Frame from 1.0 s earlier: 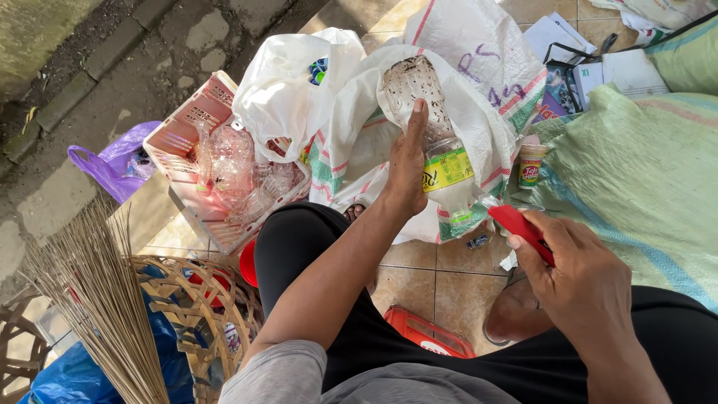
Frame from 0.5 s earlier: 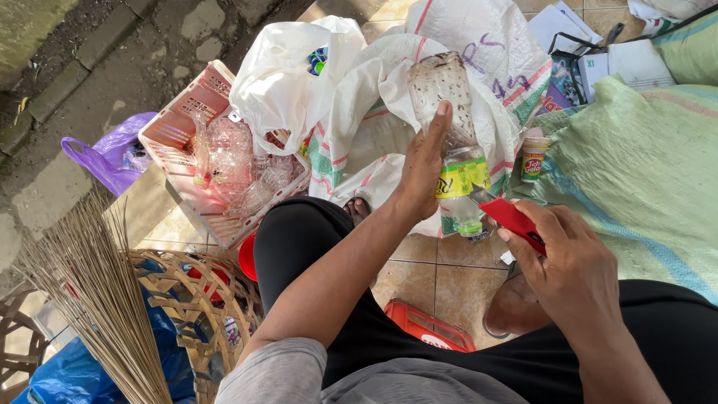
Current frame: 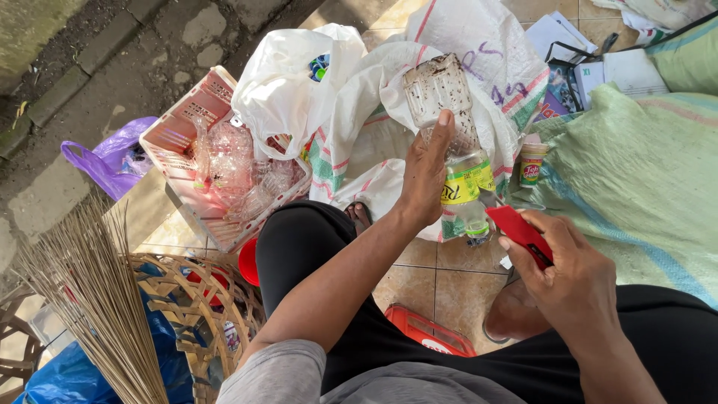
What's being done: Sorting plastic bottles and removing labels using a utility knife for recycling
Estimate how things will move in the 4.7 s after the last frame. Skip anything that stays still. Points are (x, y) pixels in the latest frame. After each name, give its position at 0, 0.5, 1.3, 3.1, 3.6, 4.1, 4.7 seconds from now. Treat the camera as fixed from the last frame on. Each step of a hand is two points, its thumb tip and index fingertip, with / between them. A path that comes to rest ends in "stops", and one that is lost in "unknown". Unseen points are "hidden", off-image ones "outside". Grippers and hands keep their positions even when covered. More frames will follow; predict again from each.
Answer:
clear dirty plastic bottle with green neck ring: (452, 140) (455, 138) (498, 128) hidden hidden (606, 131) (505, 226)
red utility knife: (518, 231) (525, 225) (599, 198) hidden hidden hidden (609, 212)
yellow bottle label: (467, 183) (465, 195) (491, 194) (322, 101) hidden hidden (318, 139)
left hand: (447, 125)/(457, 139) (457, 128)/(465, 137) (496, 185)/(492, 134) (318, 107)/(315, 115) (318, 144)/(323, 142) (325, 136)/(323, 126) (456, 255)/(511, 179)
right hand: (508, 245)/(527, 214) (513, 235)/(535, 206) (528, 217)/(567, 214) unknown

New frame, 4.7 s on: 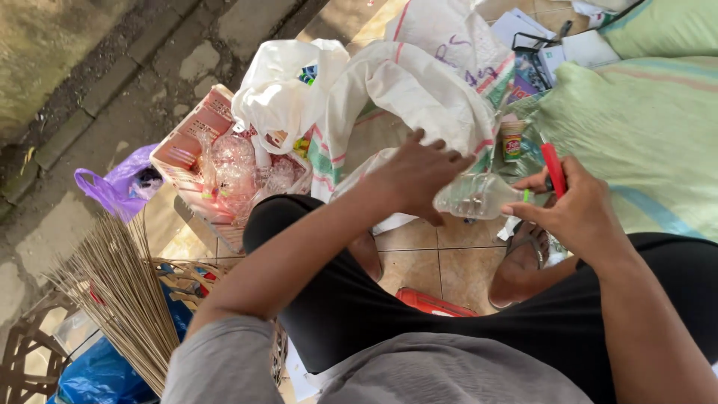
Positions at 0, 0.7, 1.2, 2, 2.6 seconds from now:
clear dirty plastic bottle with green neck ring: (471, 195) (452, 201) (399, 233) (427, 252) (436, 251)
red utility knife: (554, 171) (522, 217) (477, 245) (462, 249) hidden
left hand: (432, 227)/(472, 153) (453, 199)/(431, 191) (423, 219)/(383, 239) (411, 261)/(418, 238) (421, 260)/(426, 238)
right hand: (509, 213)/(543, 183) (523, 227)/(535, 233) (484, 246)/(493, 246) (469, 247)/(480, 255) (480, 252)/(485, 263)

